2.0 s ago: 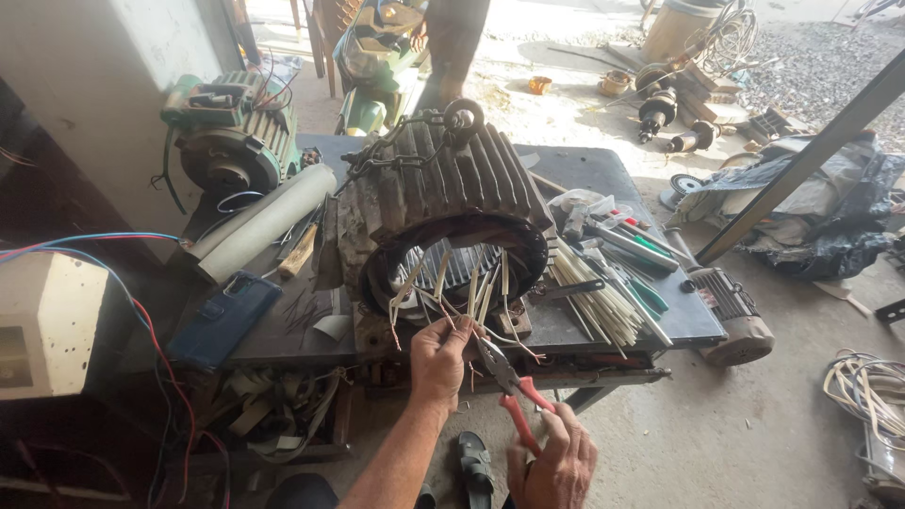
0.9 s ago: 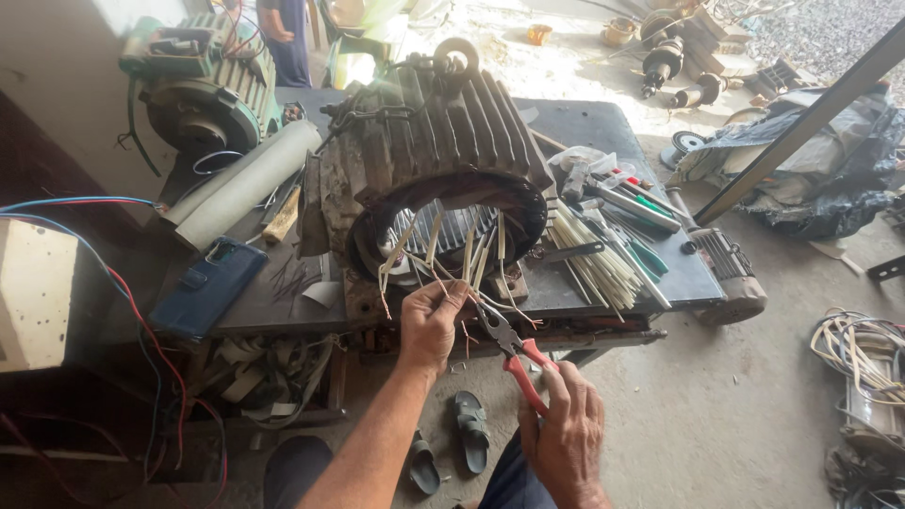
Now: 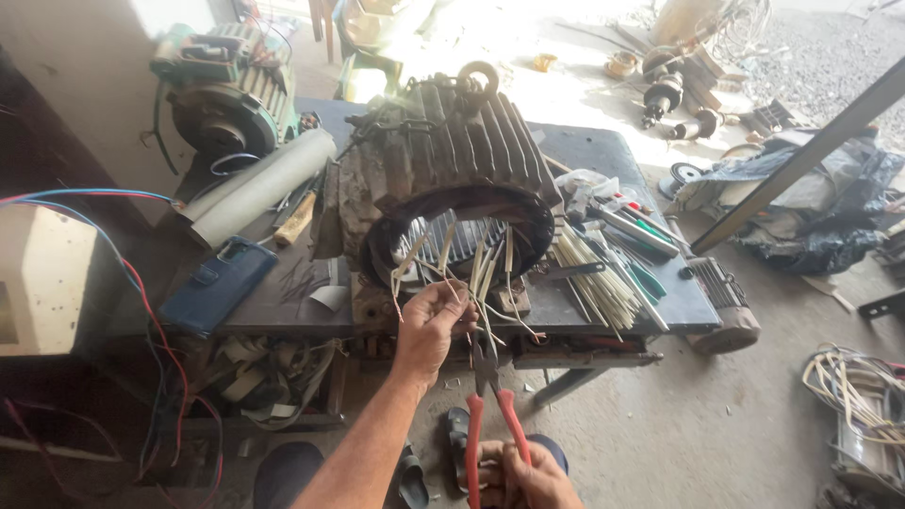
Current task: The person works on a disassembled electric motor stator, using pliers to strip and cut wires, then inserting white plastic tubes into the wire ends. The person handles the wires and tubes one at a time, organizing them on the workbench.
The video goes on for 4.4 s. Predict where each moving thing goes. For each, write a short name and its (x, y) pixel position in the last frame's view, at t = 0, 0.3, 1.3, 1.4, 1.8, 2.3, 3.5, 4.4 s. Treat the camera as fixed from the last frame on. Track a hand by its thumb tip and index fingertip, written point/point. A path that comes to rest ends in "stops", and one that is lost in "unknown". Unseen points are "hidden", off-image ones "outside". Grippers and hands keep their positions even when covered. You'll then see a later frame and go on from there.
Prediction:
red-handled pliers: (488, 385) (513, 376) (501, 359) (495, 367) (486, 372) (514, 356) (485, 380) (476, 372)
thick white-sleeved wire lead: (394, 290) (394, 290) (394, 290) (394, 290) (394, 290) (394, 290) (418, 290) (420, 290)
white-sleeved twisted wire pair: (464, 300) (473, 329) stops
white-sleeved twisted wire pair: hidden (487, 331) (456, 280) (457, 282) (459, 284) (458, 284) hidden (493, 333)
left hand: (459, 294)/(467, 293) (422, 273)/(452, 290) (453, 277)/(466, 290) (456, 279)/(467, 292) (457, 280)/(469, 299) (456, 281)/(465, 295) (414, 289)/(432, 306) (421, 294)/(433, 310)
right hand: (517, 452)/(481, 449) (500, 450)/(496, 412) (501, 421)/(522, 400) (508, 415)/(509, 408) (495, 468)/(486, 393) (524, 403)/(552, 381) (483, 439)/(499, 386) (484, 427)/(494, 385)

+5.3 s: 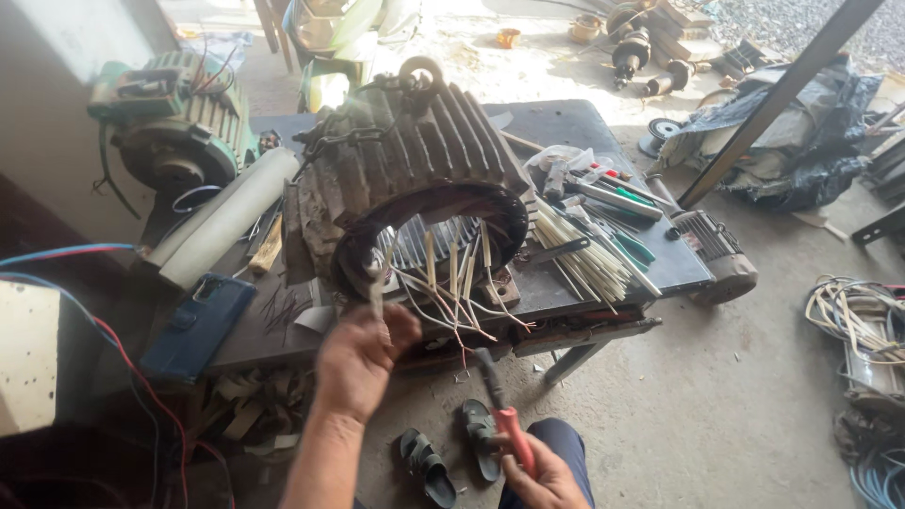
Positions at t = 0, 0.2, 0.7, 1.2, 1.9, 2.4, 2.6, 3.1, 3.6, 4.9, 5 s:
red-handled pliers: (503, 411) (546, 393) (578, 395) (563, 405) (574, 383) (556, 385) (551, 385) (546, 387) (512, 407) (517, 390) (521, 392)
white-sleeved twisted wire pair: (457, 332) (457, 332) (457, 332) (457, 332) (457, 332) (457, 332) (452, 326) (430, 307) stops
white-sleeved twisted wire pair: (477, 329) (477, 329) (477, 329) (477, 329) (477, 329) (477, 329) (456, 322) (440, 315) stops
white-sleeved twisted wire pair: (508, 314) (508, 314) (508, 314) (508, 314) (508, 314) (499, 325) (497, 322) (498, 324) (484, 327) (481, 318) (481, 319)
left hand: (376, 319)/(396, 320) (452, 336)/(464, 334) (512, 375)/(507, 386) (458, 305)/(471, 292) (519, 347)/(528, 354) (510, 334)/(509, 326) (484, 320)/(490, 337) (490, 331)/(508, 337) (480, 321)/(494, 328) stops
right hand: (504, 459)/(495, 434) (545, 440)/(550, 400) (575, 436)/(583, 409) (557, 445)/(564, 416) (578, 429)/(577, 383) (567, 426)/(573, 420) (562, 425)/(579, 435) (555, 432)/(567, 434) (560, 430)/(521, 447) (519, 471)/(546, 396) (530, 460)/(555, 391)

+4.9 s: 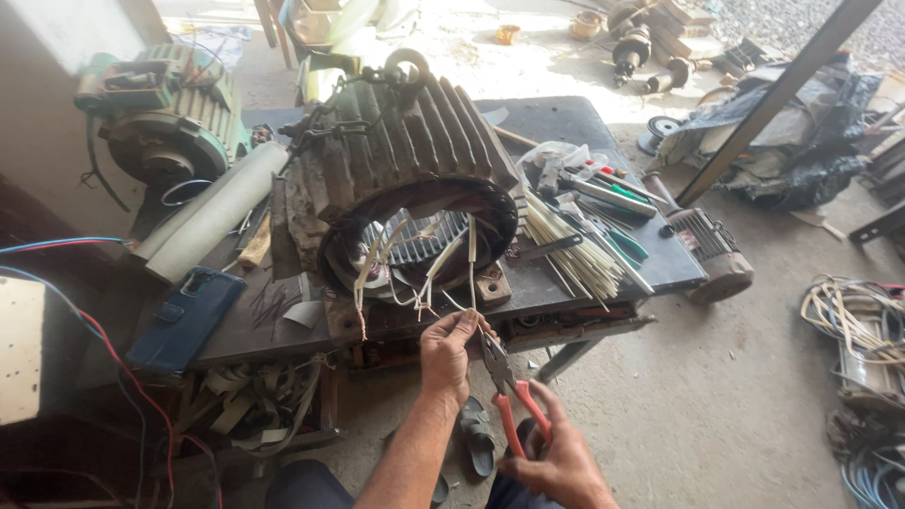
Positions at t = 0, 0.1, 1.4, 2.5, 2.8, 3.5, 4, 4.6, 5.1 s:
red-handled pliers: (508, 386) (512, 388) (547, 406) (535, 392) (534, 377) (520, 387) (541, 371) stops
right hand: (508, 467)/(537, 392) (519, 456)/(546, 387) (538, 476)/(537, 472) (527, 437)/(532, 411) (530, 414)/(547, 378) (519, 454)/(525, 378) (550, 408)/(578, 377) (549, 437)/(567, 372) (561, 405)/(558, 418)

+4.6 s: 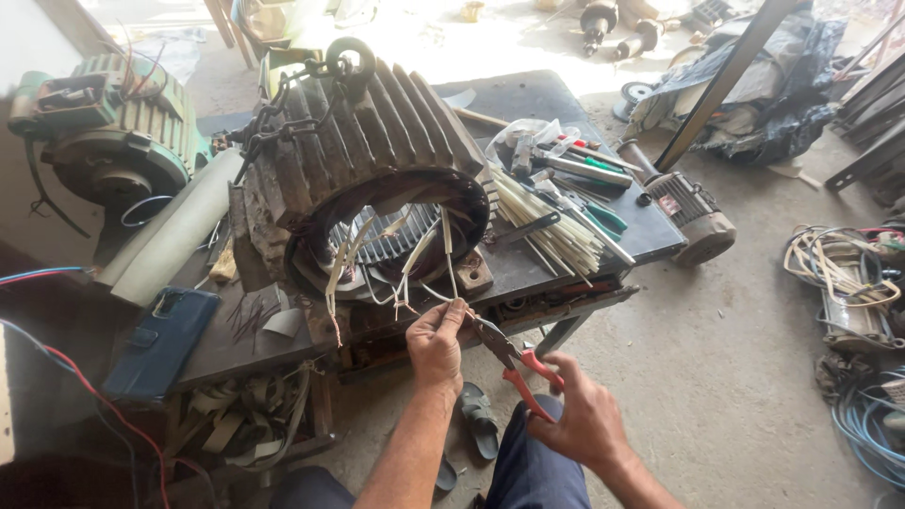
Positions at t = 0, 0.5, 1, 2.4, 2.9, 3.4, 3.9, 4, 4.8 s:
red-handled pliers: (515, 361) (518, 359) (562, 400) (513, 365) (500, 364) (481, 395) (491, 372) (487, 384) (494, 375)
white-sleeved twisted wire pair: (406, 305) (406, 305) (406, 305) (436, 319) stops
white-sleeved twisted wire pair: (457, 301) (458, 298) (493, 272) (482, 287) stops
left hand: (460, 301)/(466, 303) (460, 298)/(468, 302) (502, 270)/(507, 270) (434, 313)/(450, 324) (437, 313)/(448, 321) (439, 317)/(449, 327) stops
right hand: (536, 417)/(547, 351) (544, 385)/(542, 398) (568, 436)/(557, 445) (525, 405)/(532, 368) (513, 399)/(514, 368) (505, 447)/(481, 414) (512, 419)/(520, 381) (499, 419)/(512, 390) (504, 415)/(518, 389)

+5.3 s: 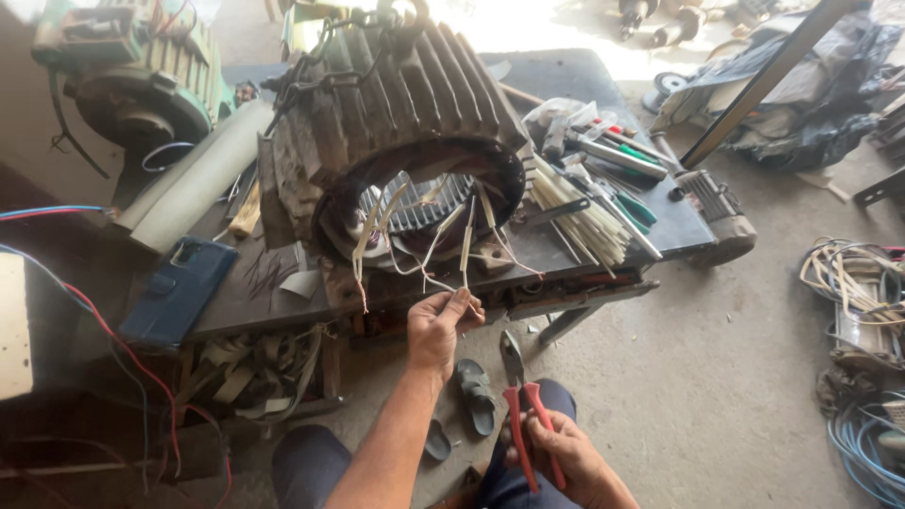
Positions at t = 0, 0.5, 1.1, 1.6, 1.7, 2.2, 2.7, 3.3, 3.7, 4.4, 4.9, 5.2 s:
red-handled pliers: (519, 387) (518, 350) (523, 354) (511, 368) (509, 364) (521, 350) (511, 364) (522, 395) (510, 393) (496, 373) (485, 361) (481, 364)
white-sleeved twisted wire pair: (423, 269) (423, 269) (423, 269) (423, 269) (423, 269) (423, 269) (423, 269) (423, 269) (423, 272) (443, 290) stops
white-sleeved twisted wire pair: (465, 291) (466, 290) (468, 292) (469, 292) (468, 290) (469, 290) (471, 289) (491, 282) (481, 290) stops
left hand: (463, 293)/(473, 305) (466, 289)/(474, 296) (468, 289)/(475, 297) (467, 289)/(475, 300) (469, 289)/(475, 298) (470, 289)/(478, 296) (469, 287)/(478, 296) (497, 280)/(498, 296) (415, 263)/(452, 283) (445, 284)/(457, 296) stops
right hand: (529, 420)/(511, 428) (517, 388)/(530, 351) (527, 387)/(534, 354) (528, 401)/(513, 386) (526, 423)/(512, 380) (537, 396)/(546, 354) (536, 384)/(525, 410) (531, 439)/(516, 439) (516, 439)/(507, 434) (495, 418)/(500, 390) (485, 405)/(495, 387) (490, 418)/(479, 386)

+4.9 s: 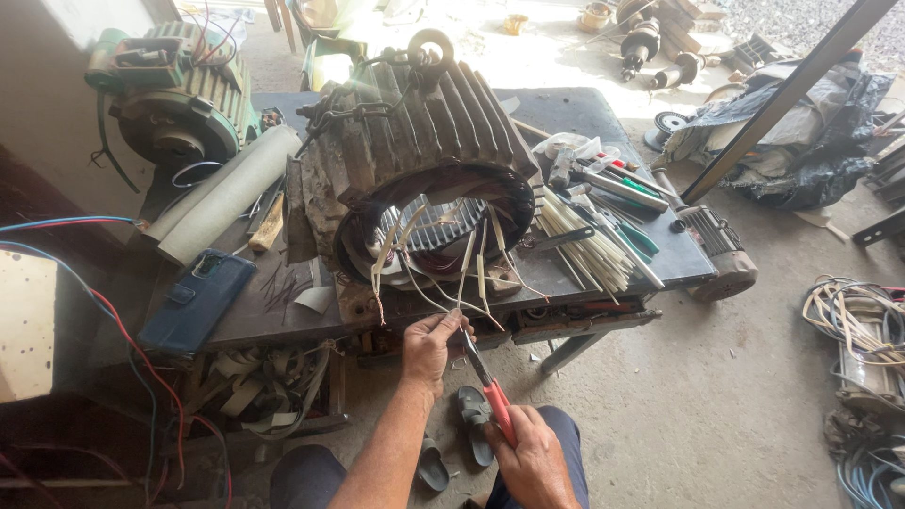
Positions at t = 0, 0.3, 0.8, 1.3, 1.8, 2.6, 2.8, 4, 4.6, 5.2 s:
red-handled pliers: (491, 387) (486, 390) (499, 378) (498, 381) (495, 382) (512, 381) (502, 385) (502, 392) (543, 385) (495, 332)
left hand: (455, 313)/(464, 323) (455, 313)/(464, 320) (456, 316)/(464, 324) (456, 317)/(464, 325) (452, 316)/(460, 322) (456, 321)/(463, 329) (457, 313)/(464, 322) (464, 316)/(471, 325) (478, 335)/(480, 334) (471, 338)/(479, 341)
right hand: (490, 432)/(500, 414) (495, 444)/(483, 412) (509, 432)/(527, 377) (505, 430)/(529, 384) (499, 432)/(512, 389) (516, 427)/(537, 387) (509, 421)/(520, 400) (504, 428)/(518, 418) (557, 426)/(547, 397) (517, 362)/(514, 334)

